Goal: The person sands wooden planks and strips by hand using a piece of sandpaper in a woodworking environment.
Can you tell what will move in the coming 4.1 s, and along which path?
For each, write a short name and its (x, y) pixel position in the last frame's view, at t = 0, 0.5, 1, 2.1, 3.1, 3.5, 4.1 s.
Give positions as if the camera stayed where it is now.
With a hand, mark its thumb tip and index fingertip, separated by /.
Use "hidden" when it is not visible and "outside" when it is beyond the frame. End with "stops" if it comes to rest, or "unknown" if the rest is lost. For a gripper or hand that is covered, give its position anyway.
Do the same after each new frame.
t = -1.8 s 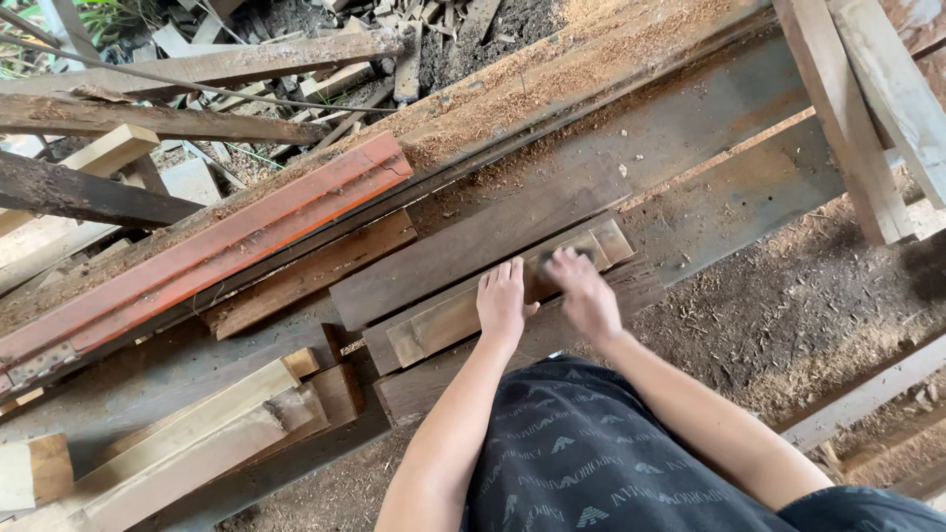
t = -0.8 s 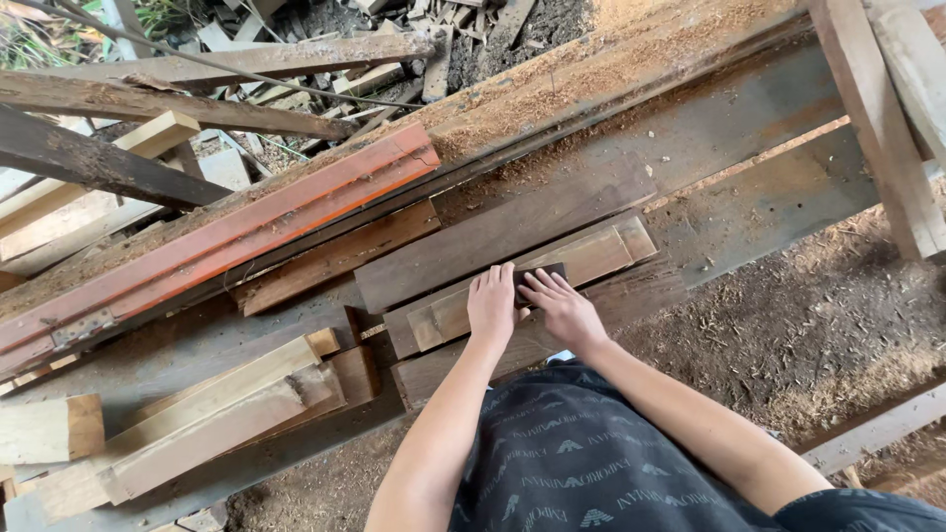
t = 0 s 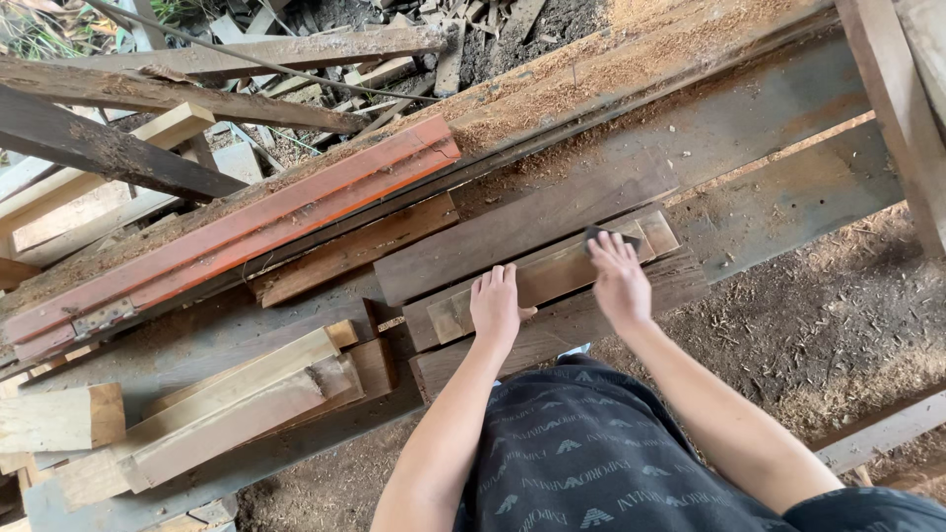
dark square of sandpaper: (610, 242) (603, 244) (576, 258) (500, 282) (467, 305) (497, 281) (482, 301)
left hand: (531, 311)/(511, 267) (526, 317)/(502, 267) (479, 330)/(457, 282) (456, 342)/(433, 294) (450, 341)/(435, 293) (452, 339)/(434, 293) (463, 332)/(446, 284)
right hand: (601, 266)/(585, 243) (598, 267)/(579, 248) (569, 280)/(550, 256) (500, 303)/(482, 286) (488, 322)/(460, 302) (500, 302)/(480, 283) (495, 318)/(469, 298)

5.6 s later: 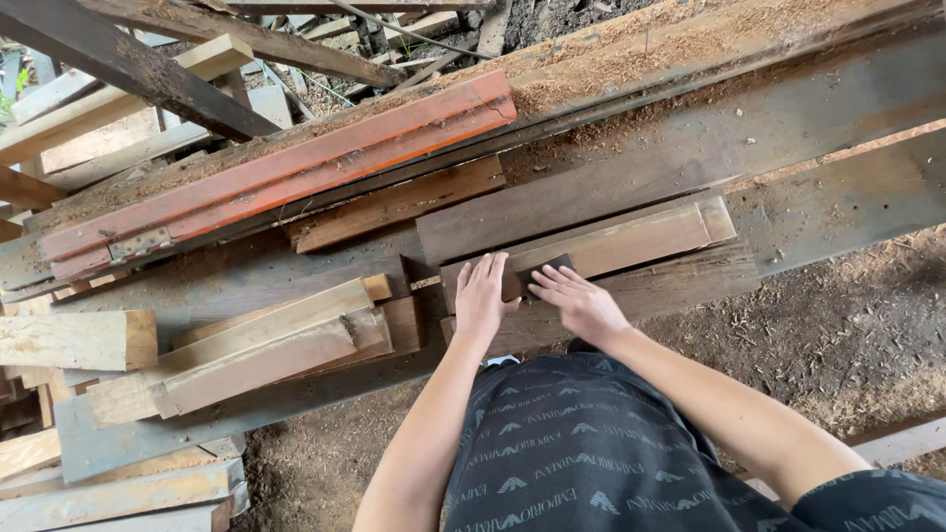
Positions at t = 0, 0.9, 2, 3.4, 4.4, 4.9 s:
dark square of sandpaper: (545, 275) (555, 277) (600, 262) (631, 253) (649, 255) (634, 257)
left hand: (515, 305)/(504, 255) (529, 300)/(521, 252) (540, 302)/(526, 250) (600, 277)/(597, 225) (609, 284)/(599, 230) (605, 284)/(598, 231)
right hand: (569, 294)/(538, 278) (575, 298)/(546, 282) (614, 284)/(585, 268) (660, 268)/(631, 247) (676, 270)/(641, 255) (660, 279)/(627, 261)

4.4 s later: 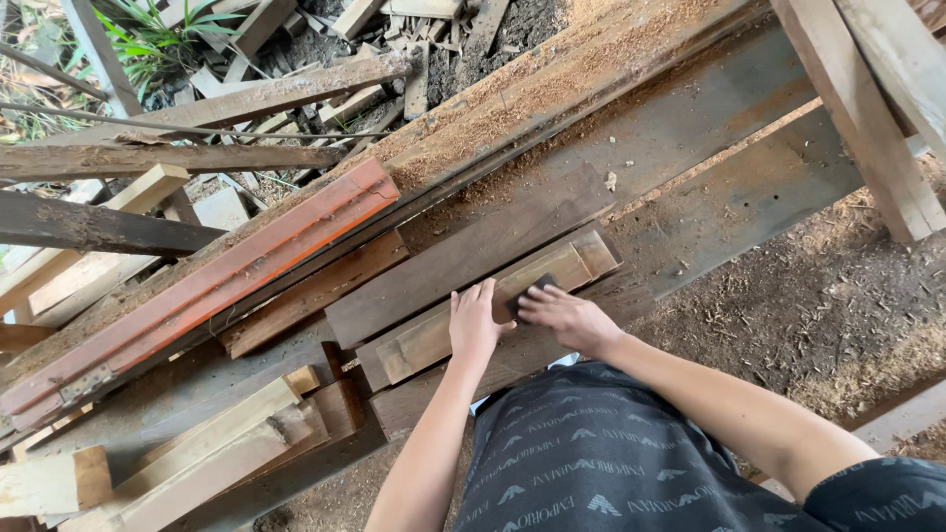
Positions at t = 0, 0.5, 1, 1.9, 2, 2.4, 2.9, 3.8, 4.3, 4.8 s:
dark square of sandpaper: (534, 297) (523, 301) (520, 300) (510, 295) (493, 313) (496, 296) (458, 311) (441, 346) (576, 316) (619, 281)
left hand: (512, 328)/(490, 279) (509, 329)/(489, 280) (506, 321)/(490, 277) (486, 338)/(466, 291) (484, 344)/(458, 292) (451, 354)/(425, 311) (421, 375)/(393, 328) (423, 396)/(374, 329) (512, 336)/(492, 280) (506, 352)/(489, 300)
right hand: (562, 307)/(526, 299) (553, 317)/(517, 306) (541, 318)/(512, 307) (529, 308)/(506, 289) (516, 329)/(489, 310) (505, 321)/(481, 301) (465, 331)/(442, 318) (449, 353)/(449, 340) (589, 309)/(580, 300) (632, 271)/(623, 264)

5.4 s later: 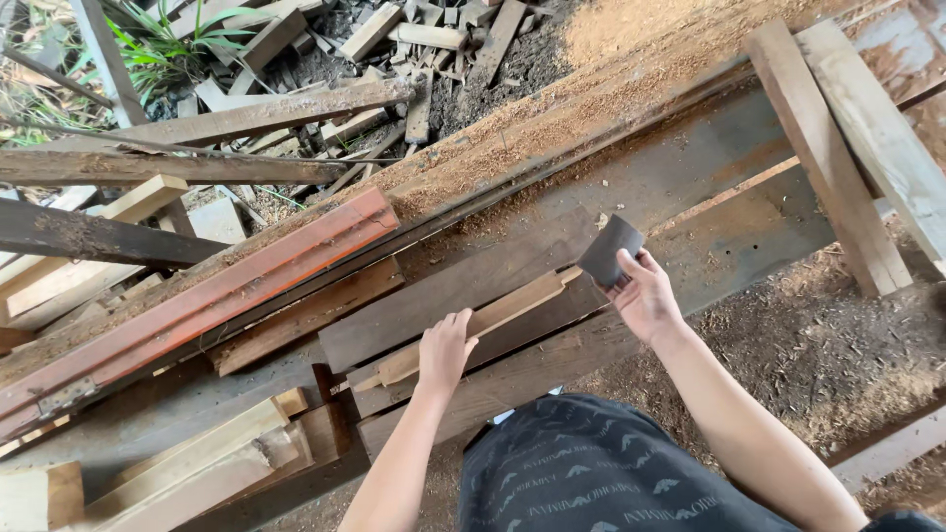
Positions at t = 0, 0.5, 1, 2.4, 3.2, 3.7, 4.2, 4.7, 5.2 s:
dark square of sandpaper: (609, 251) (526, 289) (515, 316) (538, 304) (507, 319) (501, 324) (520, 312) (526, 314) (535, 299)
light wooden plank with tenon ends: (461, 330) (480, 332) (479, 333) (481, 326) (480, 326) (480, 324) (483, 325) stops
right hand: (630, 250)/(625, 249) (551, 309)/(526, 287) (542, 320)/(518, 305) (563, 314)/(533, 302) (537, 324)/(511, 309) (536, 330)/(505, 317) (544, 328)/(516, 315) (548, 326)/(523, 320) (555, 307)/(547, 303)

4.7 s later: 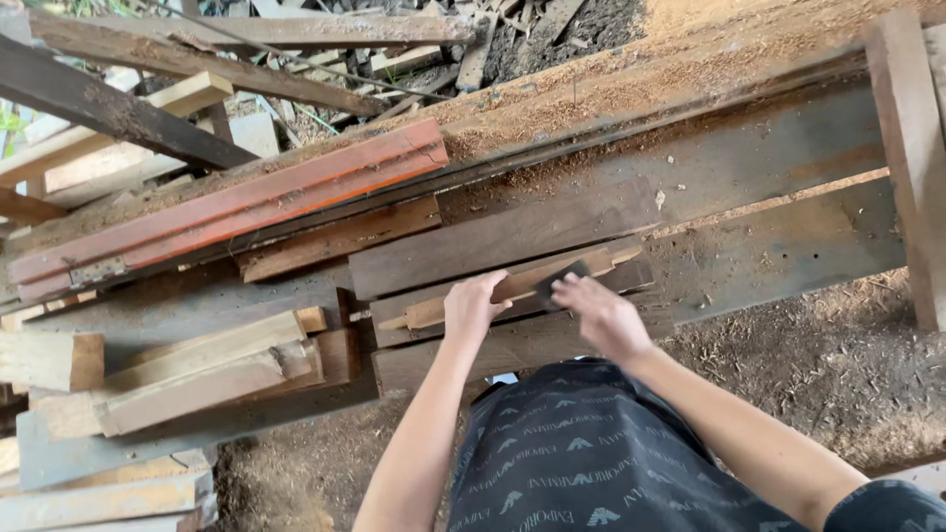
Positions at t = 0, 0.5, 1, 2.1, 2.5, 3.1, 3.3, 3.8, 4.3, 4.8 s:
dark square of sandpaper: (562, 285) (574, 272) (557, 269) (539, 286) (577, 258) (490, 309) (566, 273) (569, 265) (492, 289) (415, 325)
left hand: (510, 304)/(503, 272) (515, 303)/(508, 272) (515, 303)/(506, 271) (508, 301)/(504, 270) (510, 302)/(505, 271) (473, 319)/(468, 289) (472, 318)/(465, 290) (452, 328)/(439, 291) (429, 328)/(418, 301) (399, 330)/(394, 315)
right hand: (582, 302)/(557, 291) (593, 284)/(585, 278) (585, 285)/(561, 258) (576, 298)/(550, 271) (598, 279)/(577, 254) (533, 317)/(502, 293) (574, 298)/(553, 269) (581, 295)/(554, 263) (511, 316)/(482, 292) (448, 339)/(417, 322)

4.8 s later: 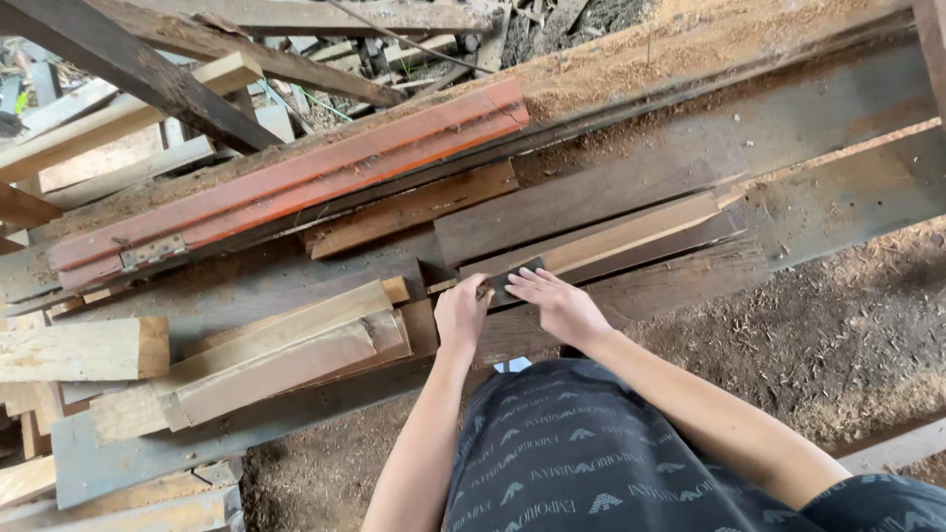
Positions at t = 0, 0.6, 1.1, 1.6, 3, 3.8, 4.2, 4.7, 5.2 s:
dark square of sandpaper: (516, 282) (516, 279) (503, 284) (560, 250) (576, 241) (572, 262) (542, 274) (572, 244) (625, 220)
left hand: (492, 290)/(486, 276) (491, 293)/(487, 277) (484, 297)/(488, 278) (493, 291)/(489, 277) (501, 288)/(495, 277) (523, 289)/(512, 263) (520, 289)/(510, 261) (522, 289)/(510, 262) (534, 277)/(525, 251)
right hand: (551, 294)/(518, 278) (548, 296)/(517, 275) (528, 304)/(500, 285) (572, 266)/(551, 251) (580, 262)/(561, 242) (590, 274)/(569, 256) (578, 283)/(553, 262) (583, 267)/(556, 248) (621, 247)/(599, 227)

